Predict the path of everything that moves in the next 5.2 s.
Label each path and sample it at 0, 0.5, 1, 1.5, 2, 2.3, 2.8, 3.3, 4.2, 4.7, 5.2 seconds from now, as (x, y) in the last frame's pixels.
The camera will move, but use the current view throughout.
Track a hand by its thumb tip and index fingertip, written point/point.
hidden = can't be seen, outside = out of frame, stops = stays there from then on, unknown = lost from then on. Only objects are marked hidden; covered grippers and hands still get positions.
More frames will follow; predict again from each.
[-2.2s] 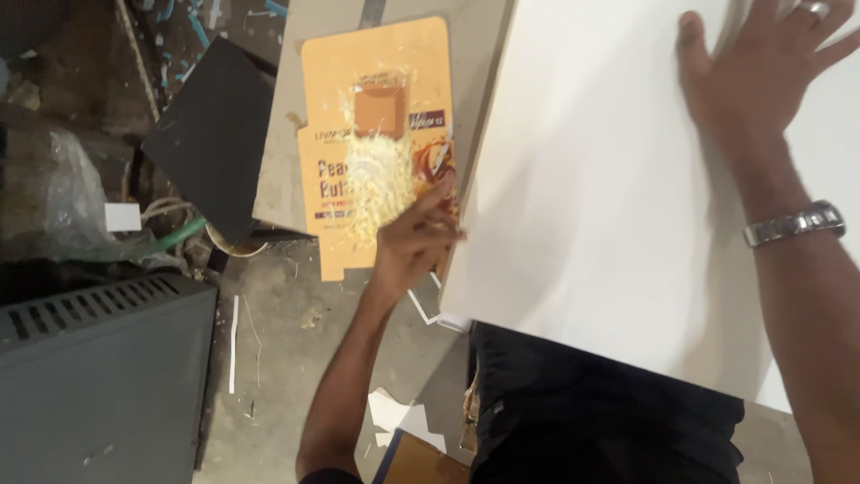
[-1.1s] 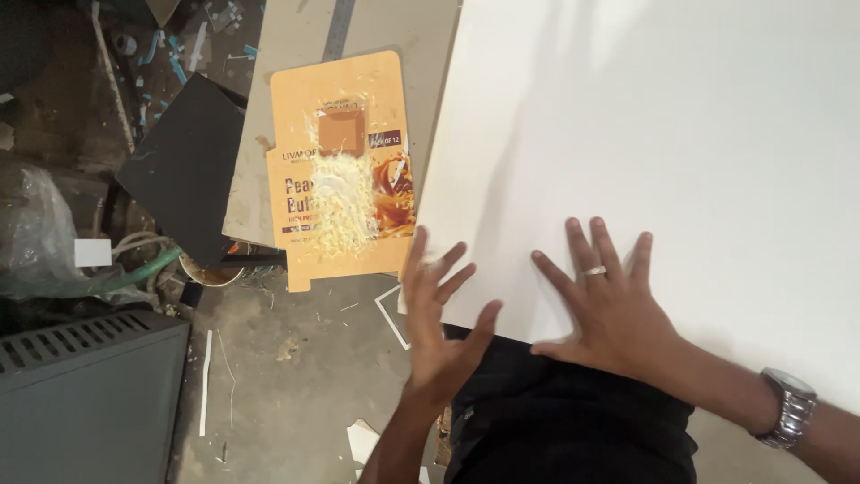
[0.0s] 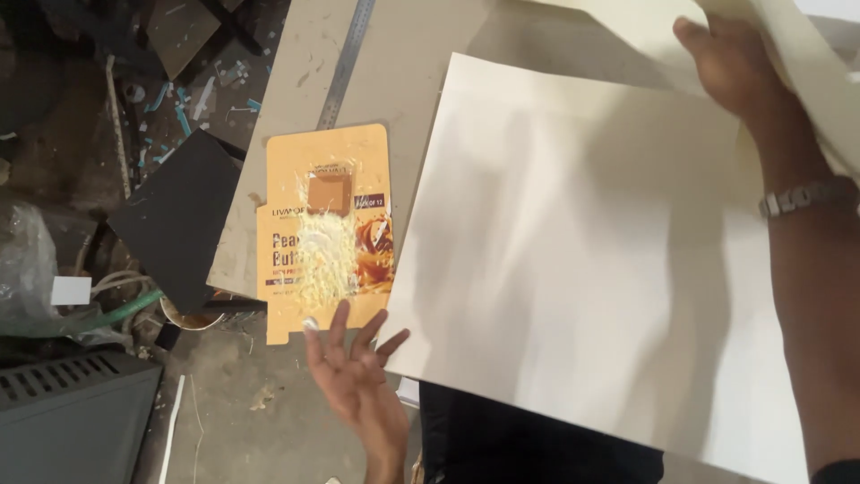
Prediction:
large white sheet with AMBER print: (793, 47) outside outside outside (710, 3) (662, 6) hidden hidden hidden hidden hidden
left hand: (360, 355)/(304, 325) (491, 349)/(440, 294) (499, 344)/(452, 292) (504, 338)/(450, 289) (525, 315)/(471, 262) (438, 306)/(409, 262) (350, 252)/(326, 230) (352, 268)/(340, 257) (355, 250)/(377, 220) (456, 95)/(464, 62) (467, 86)/(476, 60)
right hand: (681, 27)/(696, 39) outside outside (615, 6)/outside (541, 143)/(546, 126) (523, 191)/(531, 156) (532, 187)/(543, 156) (531, 186)/(541, 157) (522, 186)/(544, 143) (519, 193)/(547, 147) (521, 193)/(552, 148)

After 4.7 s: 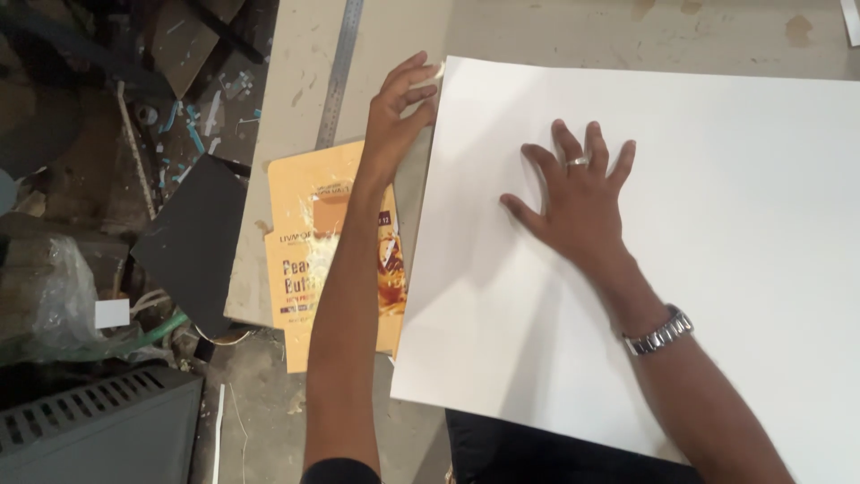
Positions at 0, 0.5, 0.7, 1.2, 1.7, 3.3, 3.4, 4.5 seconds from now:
left hand: (433, 104)/(437, 69) (446, 90)/(453, 63) (440, 101)/(450, 80) (442, 84)/(455, 63) (428, 168)/(439, 157) (391, 390)/(400, 381) (389, 377)/(404, 359) (439, 70)/(456, 47)

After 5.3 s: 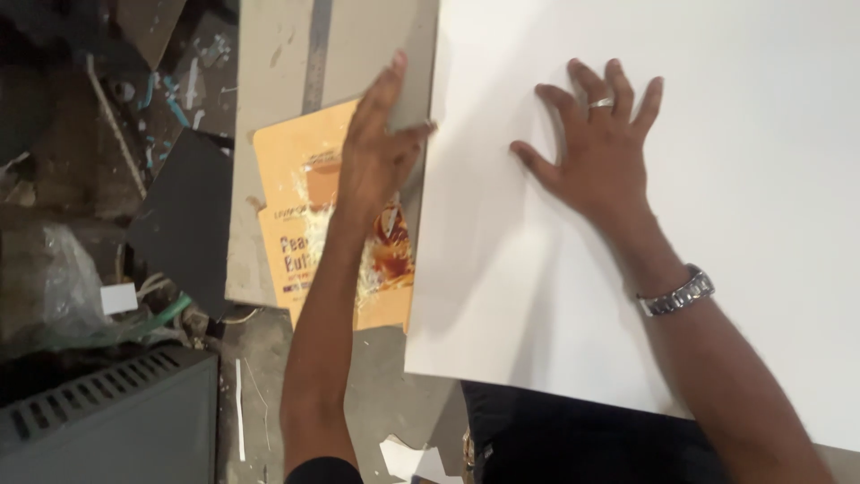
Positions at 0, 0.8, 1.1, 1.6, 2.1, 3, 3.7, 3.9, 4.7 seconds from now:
large white sheet with AMBER print: (665, 195) (665, 195) (665, 195) (672, 219) (704, 44) outside outside outside outside
left hand: (422, 130)/(427, 140) (426, 409)/(417, 383) (536, 403)/(542, 345) (524, 399)/(492, 338) (479, 419)/(416, 411) (498, 348)/(428, 338) (521, 304)/(445, 276) (522, 304)/(451, 275) (524, 301)/(460, 269)
right hand: (514, 149)/(546, 91) (542, 153)/(549, 130) (534, 234)/(544, 195) (589, 393)/(564, 319) (574, 186)/(564, 151) outside outside outside outside

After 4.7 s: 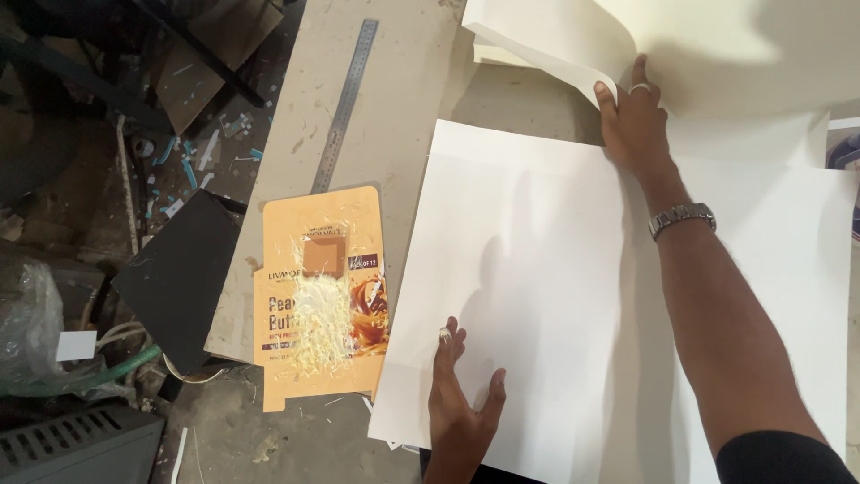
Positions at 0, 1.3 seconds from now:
large white sheet with AMBER print: (705, 51) (581, 76)
left hand: (498, 374)/(444, 333) (351, 333)/(315, 309)
right hand: (599, 89)/(605, 86) (499, 258)/(499, 228)

